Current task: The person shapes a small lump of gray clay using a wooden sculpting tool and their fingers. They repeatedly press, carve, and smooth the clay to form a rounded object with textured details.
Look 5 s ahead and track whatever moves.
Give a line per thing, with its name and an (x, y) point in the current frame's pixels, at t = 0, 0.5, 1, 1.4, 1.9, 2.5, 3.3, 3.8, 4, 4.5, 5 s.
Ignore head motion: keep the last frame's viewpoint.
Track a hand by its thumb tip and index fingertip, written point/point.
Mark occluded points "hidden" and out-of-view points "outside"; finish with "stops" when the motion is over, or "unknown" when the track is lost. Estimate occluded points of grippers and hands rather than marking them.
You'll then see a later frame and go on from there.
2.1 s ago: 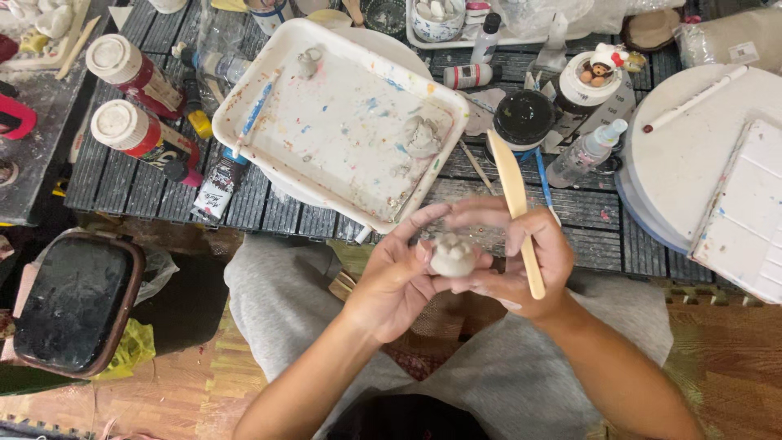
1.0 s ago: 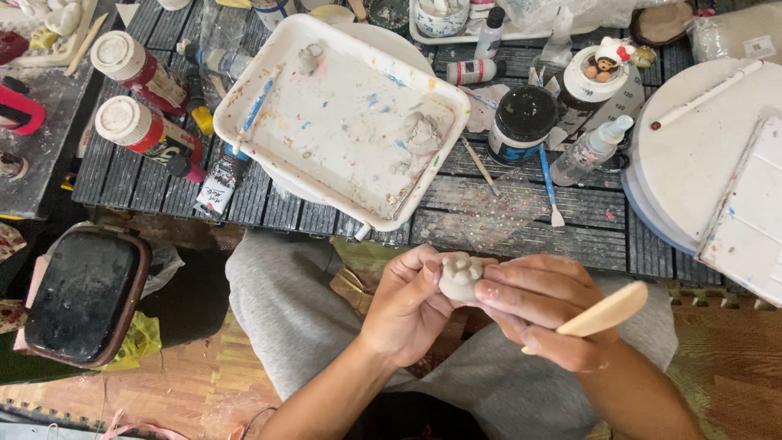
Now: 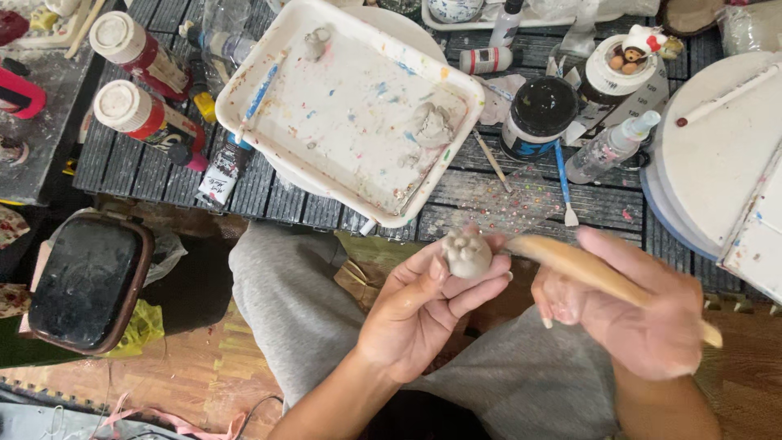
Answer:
gray clay figure with bumpy top: (467, 254) (429, 255) (446, 267) (443, 269) (443, 274) (440, 283) (437, 285) (430, 275) (432, 278) (436, 287) (457, 322)
wooden sculpting knife: (608, 284) (570, 252) (544, 261) (533, 262) (532, 266) (528, 269) (523, 268) (540, 234) (542, 247) (583, 221) (553, 381)
left hand: (438, 260)/(475, 232) (410, 257)/(431, 224) (429, 275)/(446, 242) (432, 283)/(443, 245) (435, 288)/(444, 250) (412, 263)/(442, 258) (409, 264)/(437, 257) (388, 256)/(428, 250) (399, 266)/(427, 248) (421, 296)/(450, 270) (445, 350)/(471, 301)
right hand: (671, 300)/(599, 239) (568, 262)/(534, 245) (523, 287)/(505, 267) (509, 283)/(496, 266) (504, 290)/(494, 272) (501, 294)/(492, 280) (496, 288)/(489, 272) (533, 245)/(517, 234) (530, 265)/(516, 254) (570, 233)/(555, 258) (480, 353)/(472, 338)

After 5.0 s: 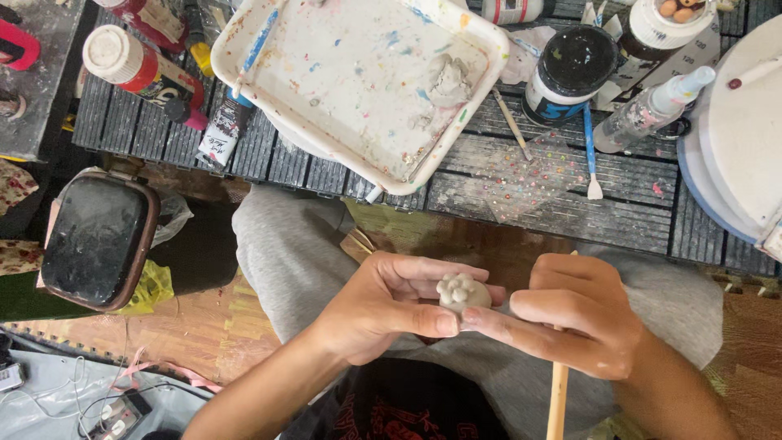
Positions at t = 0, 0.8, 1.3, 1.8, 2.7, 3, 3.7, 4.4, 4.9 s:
gray clay figure with bumpy top: (463, 296) (460, 337) (460, 343) (479, 325) (477, 307) (475, 316) (473, 313) (488, 342) (464, 325)
wooden sculpting knife: (561, 361) (576, 366) (570, 360) (574, 369) (587, 369) (588, 367) (576, 369) (586, 368) (649, 296)
left hand: (449, 324)/(479, 275) (424, 371)/(479, 327) (421, 377)/(482, 325) (447, 353)/(479, 235) (479, 341)/(474, 274) (475, 346)/(469, 285) (478, 348)/(470, 281) (490, 366)/(486, 317) (461, 350)/(457, 297)
right hand: (485, 328)/(479, 314) (474, 356)/(490, 338) (480, 368)/(513, 321) (483, 335)/(505, 325) (484, 316)/(516, 294) (494, 321)/(513, 308) (490, 314)/(505, 302) (504, 341)/(531, 328) (724, 275)/(600, 306)

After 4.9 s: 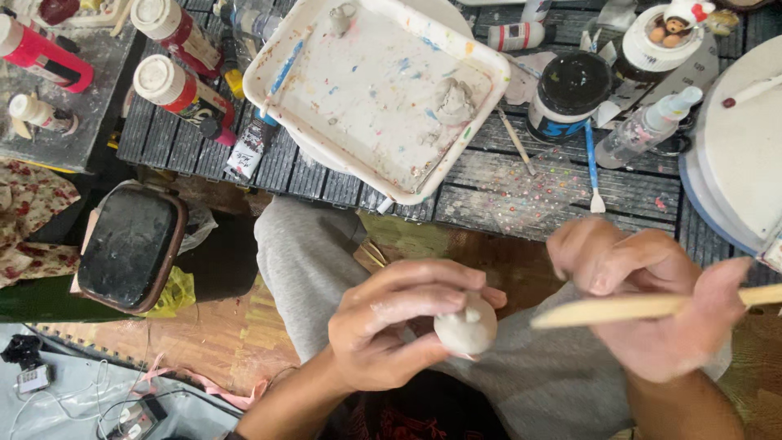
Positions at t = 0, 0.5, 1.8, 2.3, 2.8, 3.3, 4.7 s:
gray clay figure with bumpy top: (466, 325) (455, 344) (473, 312) (493, 359) (487, 332) (477, 288) (510, 288)
wooden sculpting knife: (654, 307) (568, 306) (602, 337) (591, 315) (568, 292) (567, 281) (554, 266)
left hand: (463, 350)/(459, 297) (469, 366)/(436, 343) (466, 345)/(461, 313) (493, 381)/(471, 387) (476, 340)/(465, 339) (477, 299)/(457, 287) (499, 296)/(492, 296)
right hand: (728, 287)/(606, 317) (523, 349)/(555, 310) (482, 324)/(567, 330) (519, 372)/(570, 335) (523, 357)/(554, 297) (501, 309)/(544, 276) (549, 300)/(544, 264)

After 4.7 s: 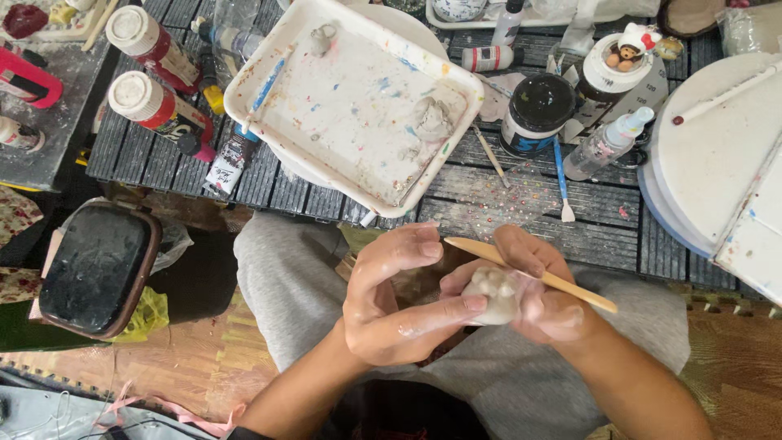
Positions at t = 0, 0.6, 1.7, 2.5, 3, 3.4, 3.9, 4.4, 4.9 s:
gray clay figure with bumpy top: (491, 296) (496, 320) (512, 310) (471, 280) (463, 299) (457, 310) (459, 322) (459, 292) (465, 278)
wooden sculpting knife: (532, 273) (536, 284) (526, 272) (592, 327) (545, 361) (529, 370) (541, 385) (557, 272) (552, 281)
left hand: (482, 304)/(475, 303) (487, 330)/(515, 356) (491, 366)/(465, 280) (466, 315)/(463, 245) (458, 339)/(479, 250) (456, 342)/(480, 248) (454, 359)/(486, 251) (455, 301)/(469, 245) (473, 335)/(467, 233)
right hand: (528, 306)/(522, 272) (529, 335)/(521, 281) (550, 314)/(524, 269) (485, 298)/(548, 309) (494, 336)/(529, 360) (497, 360)/(524, 366) (503, 372)/(536, 379) (497, 295)/(524, 255) (488, 299)/(532, 273)

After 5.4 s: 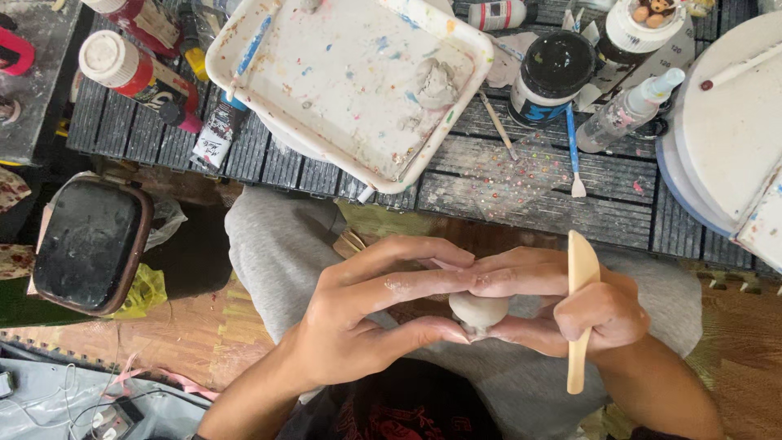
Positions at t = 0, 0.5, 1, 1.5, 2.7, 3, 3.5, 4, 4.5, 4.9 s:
gray clay figure with bumpy top: (478, 308) (476, 317) (466, 313) (462, 326) (456, 306) (457, 304) (466, 301) (454, 290) (453, 281) (456, 284)
wooden sculpting knife: (580, 309) (580, 331) (569, 299) (569, 316) (581, 308) (581, 306) (576, 295) (579, 293) (585, 292) (587, 285)
left hand: (453, 339)/(463, 276) (449, 358)/(456, 273) (446, 333)/(469, 236) (438, 342)/(466, 227) (471, 325)/(417, 264) (469, 321)/(435, 279) (477, 315)/(437, 292) (453, 329)/(480, 308) (466, 308)/(492, 295) (476, 305)/(473, 273)
right hand: (495, 337)/(560, 308) (474, 339)/(554, 322) (482, 354)/(549, 299) (485, 353)/(550, 318) (479, 345)/(555, 294) (483, 328)/(557, 303) (489, 310)/(558, 283) (495, 307)/(564, 285) (502, 294)/(571, 286) (491, 296)/(571, 278)

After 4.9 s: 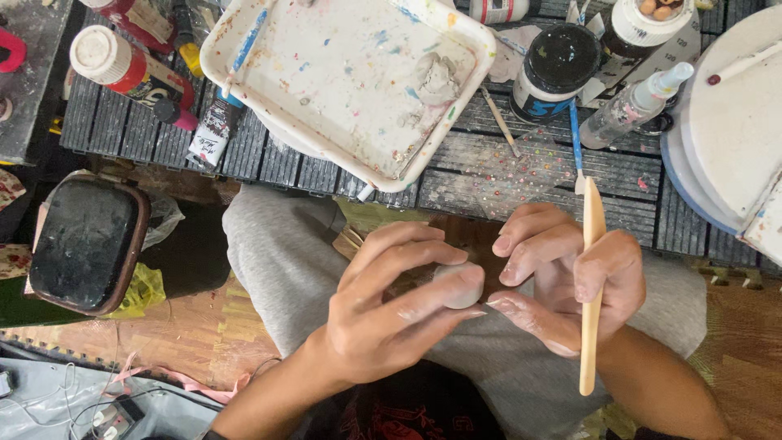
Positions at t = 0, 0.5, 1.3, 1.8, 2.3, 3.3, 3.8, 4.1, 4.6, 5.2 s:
gray clay figure with bumpy top: (458, 285) (454, 304) (459, 305) (459, 310) (463, 307) (455, 285) (457, 295) (458, 298) (461, 339) (474, 366)
wooden sculpting knife: (591, 285) (584, 288) (544, 323) (544, 311) (547, 301) (575, 319) (574, 329) (576, 330) (580, 375) (598, 430)
left hand: (478, 305)/(475, 274) (456, 306)/(426, 411) (412, 312)/(417, 203) (429, 321)/(445, 205) (436, 315)/(472, 214) (462, 313)/(454, 255) (458, 318)/(453, 275) (456, 323)/(456, 279) (453, 345)/(441, 332) (436, 400)/(448, 398)
right hand: (494, 296)/(575, 278) (504, 312)/(566, 274) (453, 333)/(520, 315) (460, 330)/(527, 307) (467, 322)/(526, 294) (473, 297)/(553, 312) (473, 299)/(555, 320) (474, 302)/(561, 326) (494, 354)/(552, 365) (534, 406)/(505, 368)

